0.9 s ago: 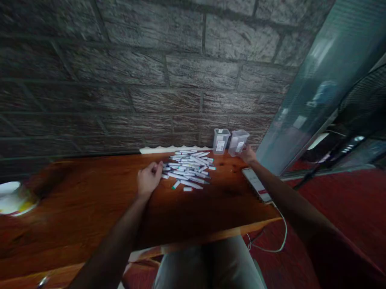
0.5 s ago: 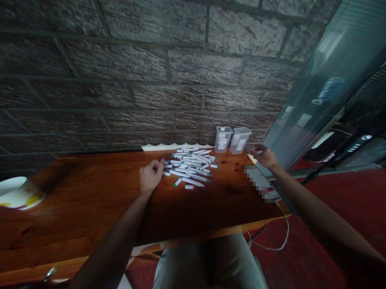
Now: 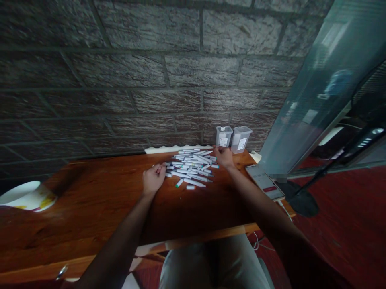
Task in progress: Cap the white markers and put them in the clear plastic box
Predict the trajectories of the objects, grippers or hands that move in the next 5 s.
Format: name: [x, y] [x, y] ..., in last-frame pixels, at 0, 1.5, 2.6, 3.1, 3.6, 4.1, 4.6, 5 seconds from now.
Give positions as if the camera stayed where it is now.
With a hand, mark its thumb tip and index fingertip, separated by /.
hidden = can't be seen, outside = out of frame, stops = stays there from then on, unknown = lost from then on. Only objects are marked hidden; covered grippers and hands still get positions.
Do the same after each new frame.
white marker: hidden hidden hidden hidden [196, 157] [196, 155] [184, 159] [184, 164]
left hand: [165, 166]/[159, 176] [159, 161]/[156, 170] [170, 161]/[170, 159] [180, 162]/[179, 157] [175, 159]/[177, 155] [171, 159]/[167, 156] [183, 163]/[183, 159] [184, 168]/[183, 163]
right hand: [214, 146]/[215, 157] [208, 162]/[207, 161] [214, 161]/[211, 159] [214, 160]/[211, 156] [205, 161]/[204, 157] [204, 160]/[205, 156] [193, 167]/[196, 159] [192, 172]/[190, 166]

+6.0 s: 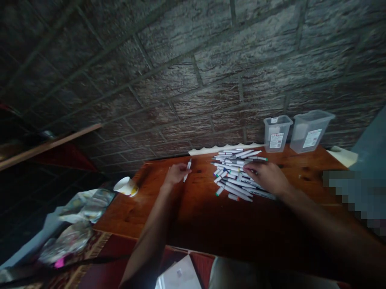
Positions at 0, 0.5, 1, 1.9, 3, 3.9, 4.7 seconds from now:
white marker: [188, 170] [182, 170] [171, 171] [174, 171] [175, 170] [173, 173] [173, 173]
left hand: [192, 171]/[189, 171] [184, 170]/[182, 172] [173, 172]/[170, 173] [176, 171]/[174, 171] [177, 171]/[174, 170] [211, 170]/[214, 170] [196, 170]/[198, 169]

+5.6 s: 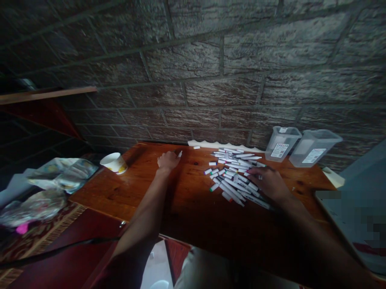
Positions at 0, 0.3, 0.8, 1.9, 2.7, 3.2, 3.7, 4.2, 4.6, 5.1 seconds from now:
white marker: [180, 155] [185, 157] [190, 164] hidden [180, 156] stops
left hand: [182, 155]/[177, 159] [184, 160]/[184, 159] [190, 160]/[192, 161] [187, 150]/[185, 144] [228, 162]/[229, 161] [183, 152]/[178, 151] [183, 156]/[179, 156] [181, 156]/[178, 154] [190, 154]/[186, 149] [220, 158]/[222, 153]

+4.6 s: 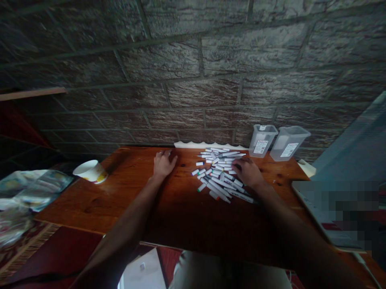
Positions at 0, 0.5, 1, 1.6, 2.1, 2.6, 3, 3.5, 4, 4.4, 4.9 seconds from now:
white marker: hidden hidden [226, 156] [182, 149] [169, 157] [173, 157] [174, 158] [176, 154] [174, 154] stops
left hand: [176, 156]/[172, 151] [205, 158]/[207, 154] [218, 168]/[222, 160] [183, 155]/[181, 155] [172, 156]/[164, 154] [171, 155]/[169, 155] stops
right hand: [233, 166]/[232, 166] [234, 169]/[233, 166] [233, 160]/[235, 152] [231, 164]/[233, 157] [232, 164]/[232, 164] [233, 163]/[233, 165] [233, 164]/[233, 165] [233, 163]/[233, 165] [232, 168]/[231, 169] [232, 175]/[232, 175] [233, 175]/[232, 175]

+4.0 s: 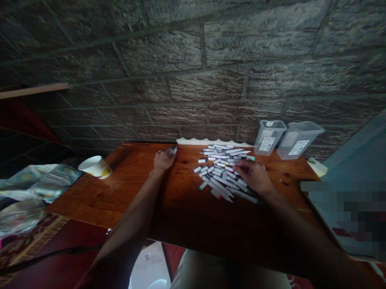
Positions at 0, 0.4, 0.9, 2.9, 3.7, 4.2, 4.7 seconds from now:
white marker: hidden hidden hidden [233, 163] [234, 160] [226, 166] [197, 151]
right hand: [235, 166]/[234, 168] [235, 173]/[235, 174] [236, 173]/[235, 173] [243, 156]/[246, 159] [244, 156]/[246, 156] [239, 156]/[240, 161] [230, 164]/[227, 165]

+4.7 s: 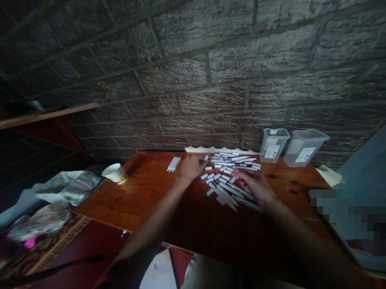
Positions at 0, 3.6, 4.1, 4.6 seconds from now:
white marker: [205, 159] hidden [177, 165] [177, 165]

